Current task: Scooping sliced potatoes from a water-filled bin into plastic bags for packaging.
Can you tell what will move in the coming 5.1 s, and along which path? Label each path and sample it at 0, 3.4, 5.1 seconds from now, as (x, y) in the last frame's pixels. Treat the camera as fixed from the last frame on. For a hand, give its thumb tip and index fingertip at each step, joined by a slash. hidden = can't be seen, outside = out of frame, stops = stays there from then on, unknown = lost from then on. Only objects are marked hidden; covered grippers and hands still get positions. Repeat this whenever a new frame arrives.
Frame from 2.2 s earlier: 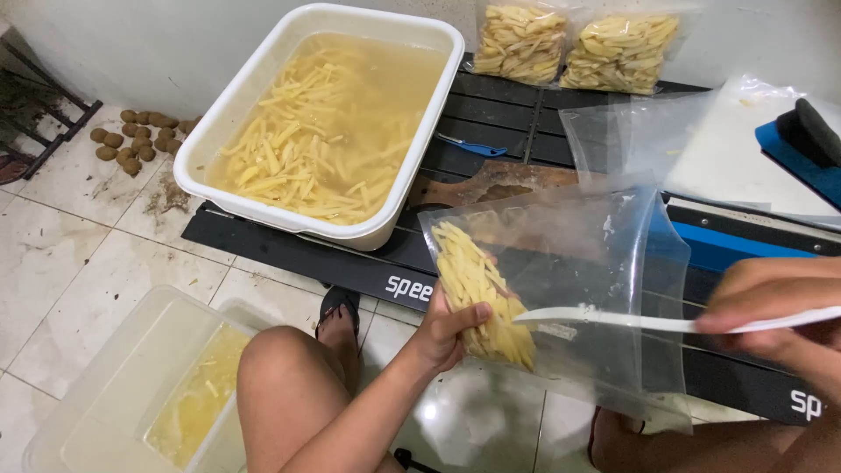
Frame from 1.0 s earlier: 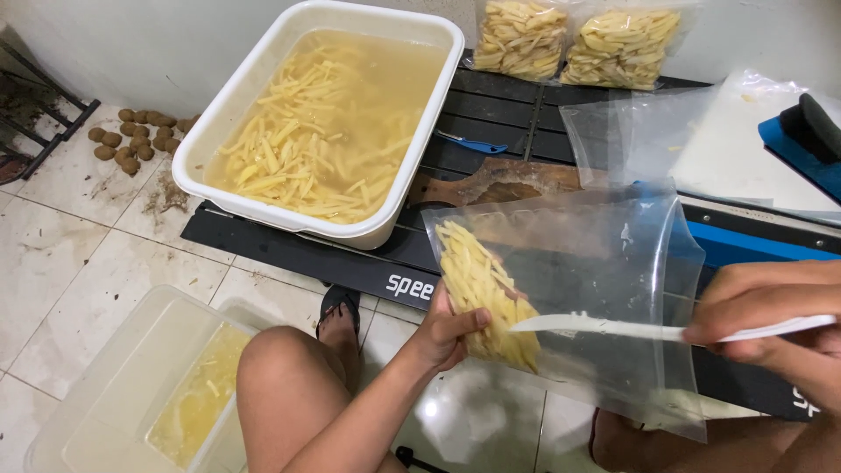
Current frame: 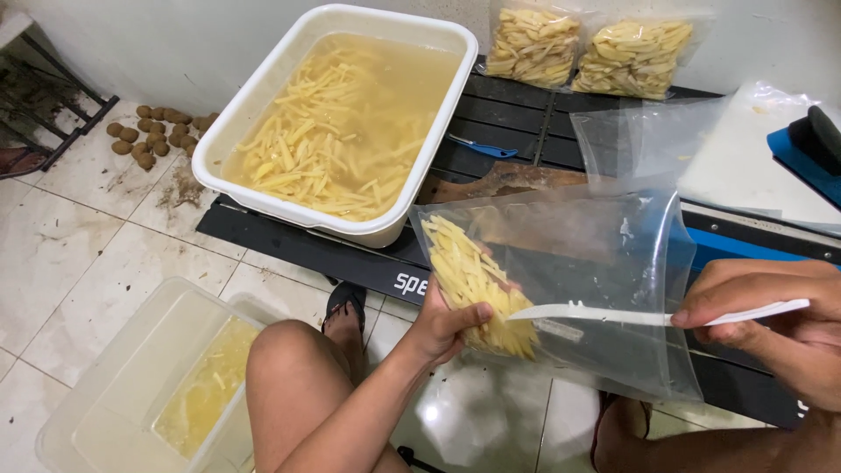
clear plastic bag partly filled with potato strips: (545, 289) (239, 128) (252, 124)
white plastic rice spoon: (650, 318) (684, 190) (676, 187)
left hand: (490, 310)/(488, 259) (244, 165)/(195, 128) (248, 160)/(190, 115)
right hand: (704, 323)/(670, 319) (778, 243)/(768, 184) (792, 219)/(745, 177)

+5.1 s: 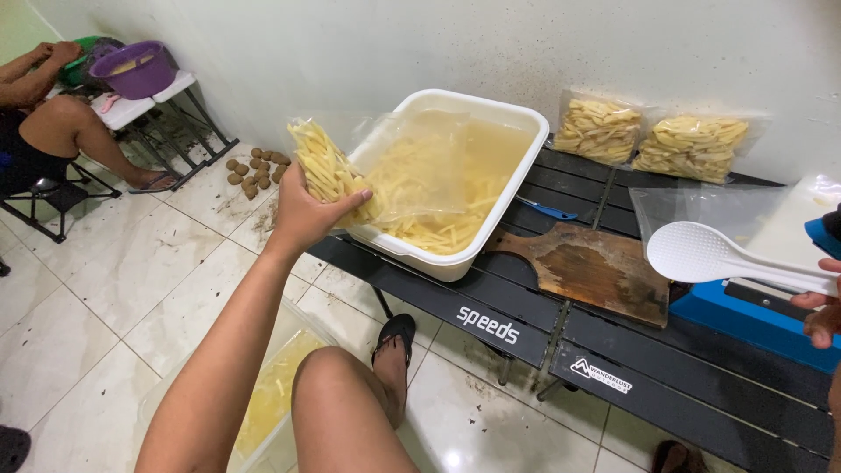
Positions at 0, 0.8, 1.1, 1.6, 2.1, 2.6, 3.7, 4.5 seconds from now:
clear plastic bag partly filled with potato strips: (374, 171) (378, 165) (385, 160) (386, 159) (385, 158) (355, 192) (307, 205) (310, 214)
white plastic rice spoon: (736, 264) (711, 271) (692, 263) (696, 262) (698, 263) (697, 263) (414, 196) (471, 123)
left hand: (369, 195)/(333, 161) (372, 193)/(336, 157) (377, 186)/(344, 154) (379, 184)/(345, 148) (378, 185)/(343, 155) (368, 211)/(330, 199) (271, 244)/(302, 214) (249, 261)/(287, 235)
right hand: outside/(811, 262) (791, 272)/(775, 265) (747, 268)/(743, 266) (753, 269)/(750, 264) (751, 268)/(751, 261) (758, 266)/(751, 263) (421, 191)/(435, 188) (489, 116)/(490, 109)

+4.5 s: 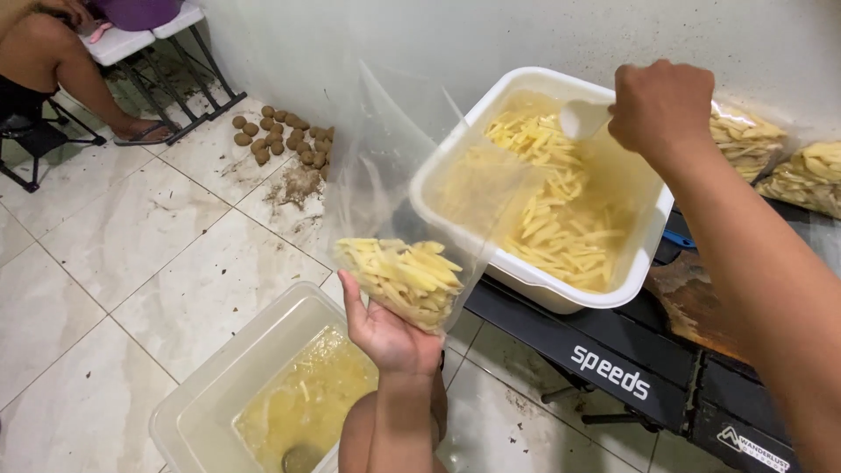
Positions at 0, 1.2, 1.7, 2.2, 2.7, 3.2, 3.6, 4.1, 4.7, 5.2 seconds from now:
clear plastic bag partly filled with potato strips: (414, 217) (410, 216) (416, 213) (427, 211) (429, 208) stops
white plastic rice spoon: (598, 116) (625, 201) (562, 208) (590, 134) (608, 177) (591, 218) (631, 169) (548, 221) (574, 210) (603, 209)
left hand: (342, 277)/(374, 238) (356, 268)/(390, 233) (367, 265)/(394, 230) (373, 262)/(400, 229) (372, 261)/(400, 227) (374, 259)/(400, 226) (373, 261)/(400, 228) (370, 261)/(393, 230) (370, 260)/(398, 229) (374, 260)/(400, 227)
right hand: (628, 110)/(627, 101) (674, 184)/(672, 200) (595, 191)/(595, 203) (643, 143)/(630, 151) (635, 179)/(632, 188) (602, 212)/(609, 219) (688, 168)/(673, 173) (569, 216)/(566, 218) (606, 205)/(604, 215) (629, 201)/(628, 209)

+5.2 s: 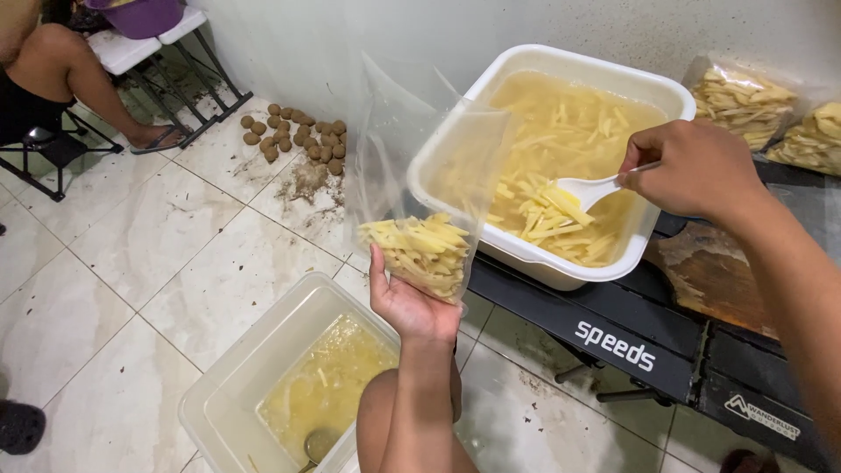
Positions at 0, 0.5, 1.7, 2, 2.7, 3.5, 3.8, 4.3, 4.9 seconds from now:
white plastic rice spoon: (605, 187) (606, 183) (582, 199) (588, 197) (637, 169) (570, 219) (575, 222) (588, 213) (584, 217)
right hand: (630, 177)/(630, 185) (632, 175)/(635, 184) (607, 191)/(605, 198) (607, 190)/(614, 196) (660, 158)/(664, 164) (584, 217)/(595, 216) (597, 212)/(599, 220) (605, 206)/(607, 211) (604, 204)/(605, 211)

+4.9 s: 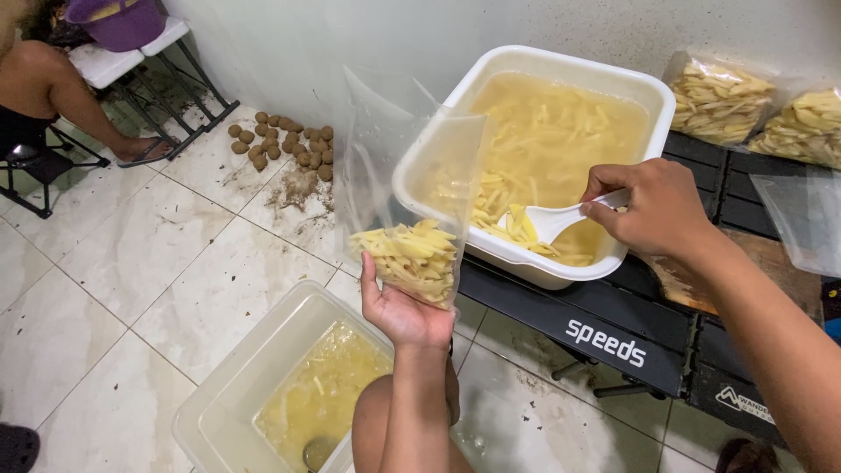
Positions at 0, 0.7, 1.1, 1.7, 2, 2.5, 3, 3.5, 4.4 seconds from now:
white plastic rice spoon: (570, 215) (575, 209) (584, 191) (542, 211) (531, 213) (541, 189) (546, 152) (528, 191) (566, 191)
left hand: (368, 254)/(391, 223) (368, 254)/(390, 221) (369, 255)/(391, 224) (361, 258)/(385, 227) (361, 260)/(385, 228) (356, 261)/(380, 230) (358, 261)/(383, 231) (354, 264)/(379, 232) (365, 256)/(386, 224)
right hand: (590, 202)/(590, 208) (593, 202)/(598, 208) (610, 184)/(610, 191) (570, 204)/(570, 207) (550, 211)/(553, 209) (564, 184)/(561, 185) (568, 149)/(568, 149) (545, 182)/(551, 184) (591, 176)/(591, 183)

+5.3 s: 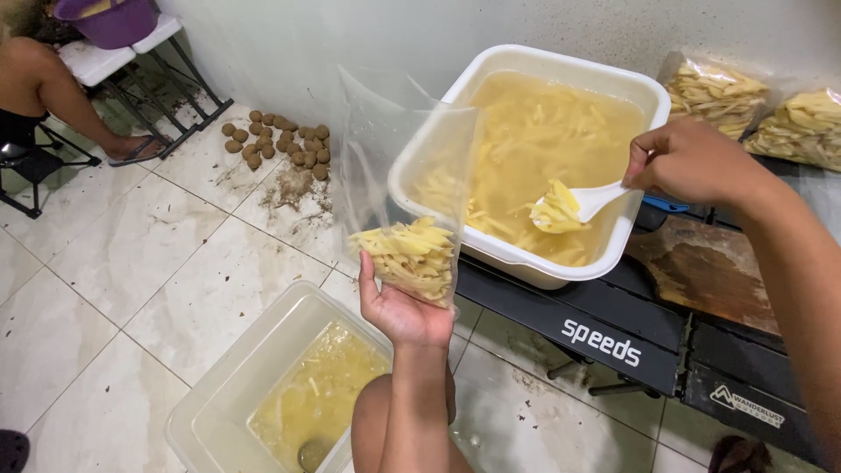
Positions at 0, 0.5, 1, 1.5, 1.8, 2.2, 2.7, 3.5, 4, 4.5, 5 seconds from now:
white plastic rice spoon: (605, 194) (630, 201) (593, 220) (557, 222) (559, 230) (567, 221) (572, 187) (531, 208) (543, 197) (566, 190) (564, 218)
right hand: (634, 182)/(637, 191) (661, 187)/(662, 195) (619, 208)/(626, 212) (581, 222)/(590, 222) (594, 225)/(595, 233) (593, 216)/(593, 223) (596, 180)/(593, 185) (555, 202)/(554, 207) (571, 194)/(570, 195) (590, 181)/(593, 189) (586, 206)/(590, 212)

